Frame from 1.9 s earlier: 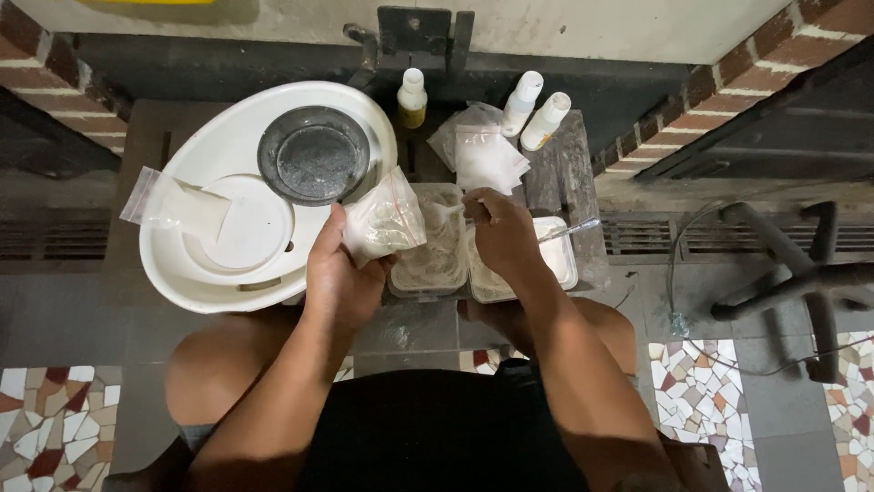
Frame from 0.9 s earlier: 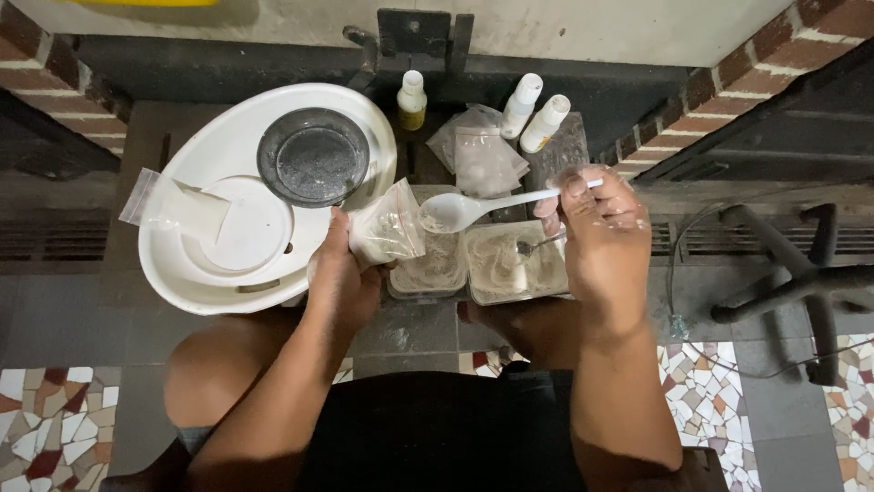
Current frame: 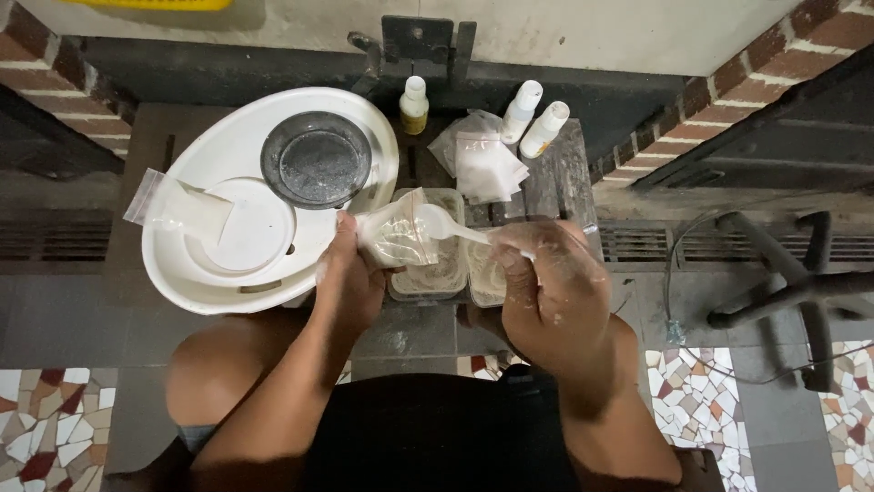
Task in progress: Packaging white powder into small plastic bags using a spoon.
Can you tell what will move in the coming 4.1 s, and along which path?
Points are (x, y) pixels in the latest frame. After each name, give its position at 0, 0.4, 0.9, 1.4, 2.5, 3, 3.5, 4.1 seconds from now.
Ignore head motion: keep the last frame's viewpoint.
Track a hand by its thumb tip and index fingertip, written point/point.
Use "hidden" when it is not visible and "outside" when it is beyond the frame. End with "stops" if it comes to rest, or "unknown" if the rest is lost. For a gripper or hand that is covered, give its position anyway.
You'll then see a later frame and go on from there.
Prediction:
small zip bag of white powder: (396, 232) (378, 221) (376, 222) (375, 221) (385, 223) (393, 230) (397, 233) (369, 215)
white plastic spoon: (468, 234) (516, 200) (454, 207) (466, 205) (512, 193) (499, 200) (467, 226) (498, 198)
left hand: (342, 202)/(374, 218) (322, 202)/(352, 220) (323, 199)/(354, 217) (322, 197)/(353, 217) (335, 200)/(353, 216) (346, 195)/(356, 213) (354, 192)/(363, 204) (322, 197)/(342, 208)
right hand: (505, 246)/(488, 238) (571, 210)/(570, 204) (480, 198)/(472, 197) (489, 203)/(480, 201) (579, 176)/(557, 177) (563, 177)/(539, 186) (504, 236)/(488, 238) (550, 186)/(536, 193)

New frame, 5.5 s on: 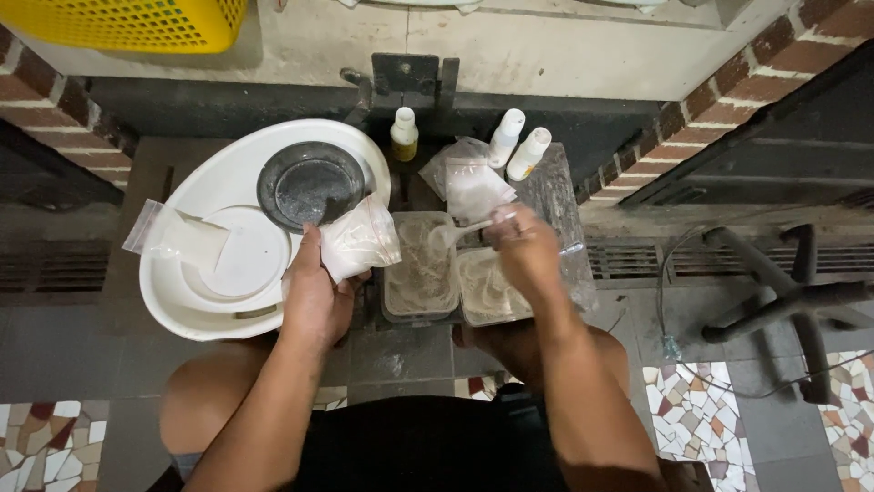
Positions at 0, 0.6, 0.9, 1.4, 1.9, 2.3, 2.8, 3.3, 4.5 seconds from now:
small zip bag of white powder: (359, 238) (377, 248) (383, 251) (391, 253) (369, 246) (374, 240) (394, 245) (436, 220) (415, 255)
white plastic spoon: (468, 228) (488, 221) (482, 223) (453, 249) (483, 221) (444, 241) hidden hidden hidden
left hand: (311, 221)/(338, 234) (332, 227)/(353, 238) (338, 223)/(351, 233) (338, 226)/(364, 232) (328, 224)/(360, 238) (325, 226)/(362, 237) (335, 228)/(373, 234) (370, 250)/(385, 251) (382, 245)/(401, 241)
right hand: (494, 218)/(487, 227) (553, 195)/(531, 207) (542, 203)/(523, 211) (486, 263)/(474, 257) (517, 220)/(509, 221) (448, 238)/(465, 207) (426, 258)/(425, 248) (426, 229)/(439, 222) (449, 226)/(451, 236)

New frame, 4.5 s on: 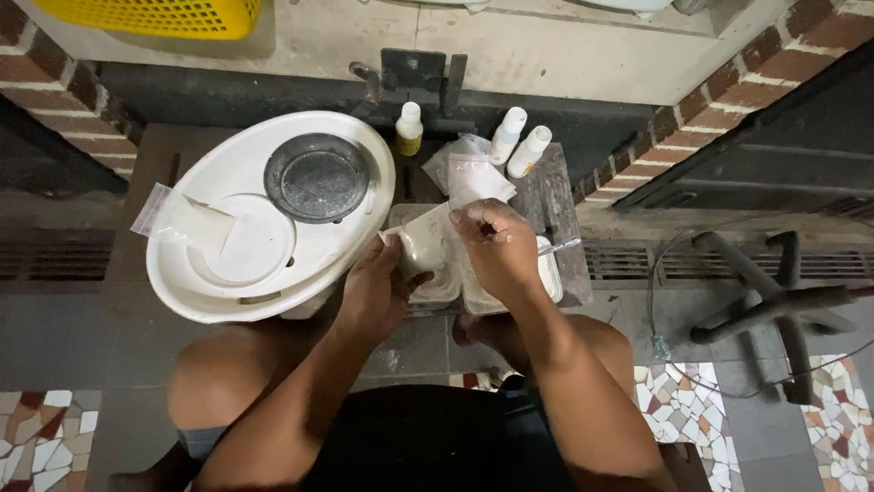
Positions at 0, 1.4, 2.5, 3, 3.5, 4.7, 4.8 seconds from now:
small zip bag of white powder: (422, 242) (382, 219) (387, 235) (396, 235) (402, 233) (380, 229) (379, 228)
white plastic spoon: hidden (455, 219) (503, 212) (492, 217) (473, 236) (454, 224) (453, 222)
left hand: (390, 232)/(408, 229) (329, 209)/(355, 207) (343, 209)/(363, 219) (350, 214)/(366, 222) (349, 210)/(374, 213) (328, 211)/(356, 218) (327, 210)/(357, 217)
right hand: (455, 214)/(457, 224) (463, 211)/(465, 206) (573, 191)/(565, 205) (550, 193)/(526, 206) (511, 235)/(498, 238) (467, 225)/(461, 230) (468, 222)/(460, 228)

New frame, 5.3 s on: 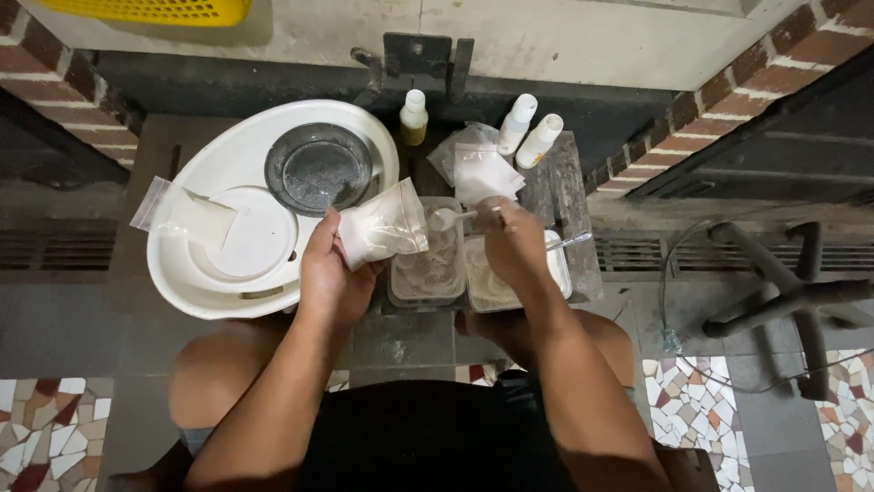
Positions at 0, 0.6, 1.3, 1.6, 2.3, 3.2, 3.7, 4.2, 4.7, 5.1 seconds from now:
small zip bag of white powder: (382, 225) (384, 226) (402, 235) (416, 241) (412, 240) (384, 223) (384, 225) (383, 225) (390, 233) (396, 236)
white plastic spoon: (463, 216) (514, 198) (492, 215) (475, 230) (479, 229) (459, 220) (458, 221) (463, 216) (515, 202) (505, 209)
left hand: (329, 209)/(363, 210) (335, 209)/(365, 207) (350, 216)/(381, 215) (366, 220)/(396, 222) (366, 217)/(393, 219) (331, 209)/(363, 206) (331, 210)/(365, 207) (331, 209)/(364, 205) (348, 210)/(370, 211) (358, 217)/(371, 213)
right hand: (485, 213)/(471, 212) (578, 181)/(557, 186) (540, 199)/(523, 209) (487, 246)/(489, 238) (517, 229)/(512, 232) (483, 222)/(469, 214) (474, 219)/(466, 215) (483, 221)/(473, 214) (582, 181)/(561, 187) (568, 184)/(546, 199)

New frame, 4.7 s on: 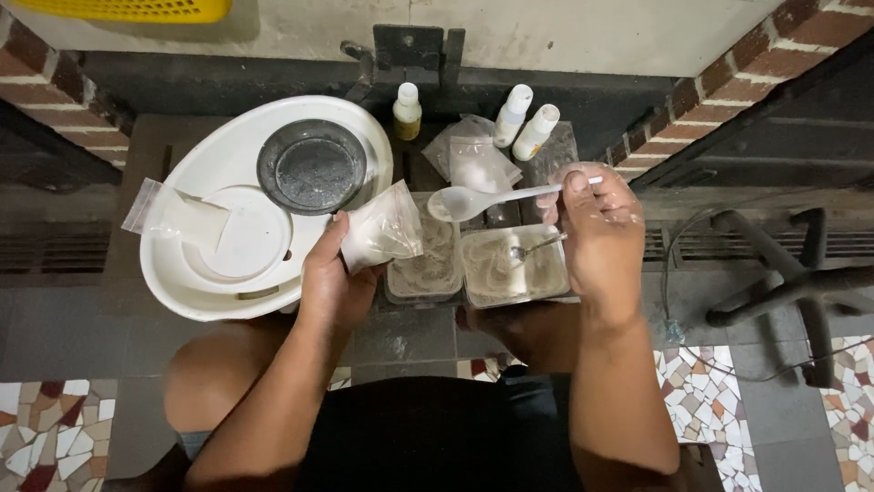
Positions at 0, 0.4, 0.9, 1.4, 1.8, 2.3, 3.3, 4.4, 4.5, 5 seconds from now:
small zip bag of white powder: (382, 230) (390, 233) (395, 234) (393, 231) (368, 219) (374, 221) (373, 221) (385, 233) (390, 232) (405, 238)
white plastic spoon: (508, 195) (497, 203) (463, 232) (486, 228) (453, 219) (454, 217) (457, 209) (490, 206) (485, 210) (457, 235)
left hand: (339, 208)/(362, 208) (350, 214)/(364, 210) (354, 209)/(368, 206) (351, 212)/(360, 209) (321, 204)/(344, 200) (328, 208)/(350, 205) (325, 207)/(347, 206) (343, 214)/(361, 213) (347, 212)/(364, 212) (363, 208)/(381, 214)
right hand: (576, 172)/(555, 179) (561, 176)/(540, 192) (497, 234)/(490, 236) (540, 226)/(527, 228) (495, 194)/(483, 211) (478, 218)/(465, 205) (472, 212)/(466, 211) (547, 186)/(530, 205) (539, 199)/(523, 206) (478, 250)/(469, 242)

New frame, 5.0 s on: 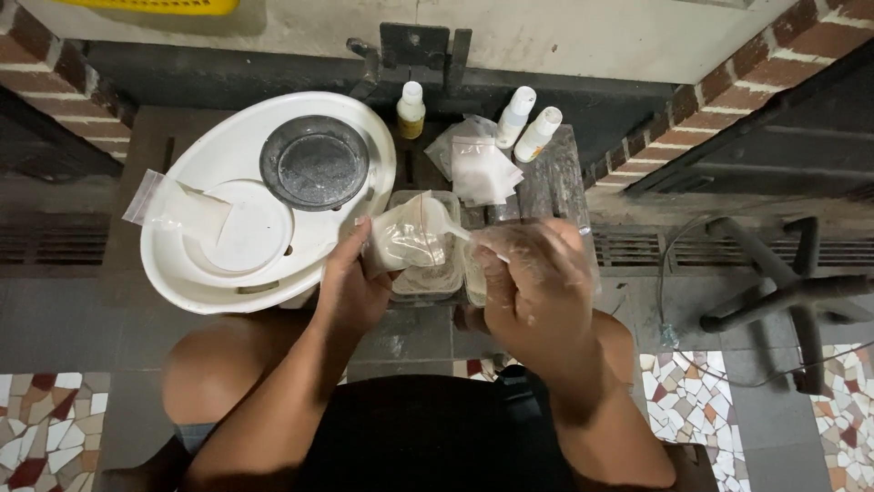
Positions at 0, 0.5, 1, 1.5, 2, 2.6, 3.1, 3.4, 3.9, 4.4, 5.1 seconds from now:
small zip bag of white powder: (407, 235) (400, 231) (376, 220) (377, 222) (378, 222) (376, 222) (382, 227) (386, 228) (390, 229) (368, 219) (370, 220)
white plastic spoon: (462, 232) (474, 234) (441, 224) (452, 216) (452, 219) (496, 196) (498, 205) (496, 207) (462, 235) (519, 215) (448, 223)
left hand: (367, 204)/(384, 211) (358, 209)/(378, 213) (331, 200)/(355, 200) (335, 206)/(352, 202) (333, 207)/(350, 201) (333, 204)/(354, 200) (337, 207)/(358, 204) (341, 207)/(360, 205) (347, 208)/(365, 208) (325, 204)/(344, 201) (325, 204)/(347, 204)
right hand: (483, 247)/(474, 239) (512, 239)/(504, 256) (460, 224)/(448, 220) (472, 218)/(460, 211) (473, 220)/(460, 214) (551, 184)/(531, 186) (581, 189)/(557, 211) (565, 192)/(552, 219) (496, 253)/(484, 250) (589, 232)/(573, 215) (468, 228)/(449, 220)

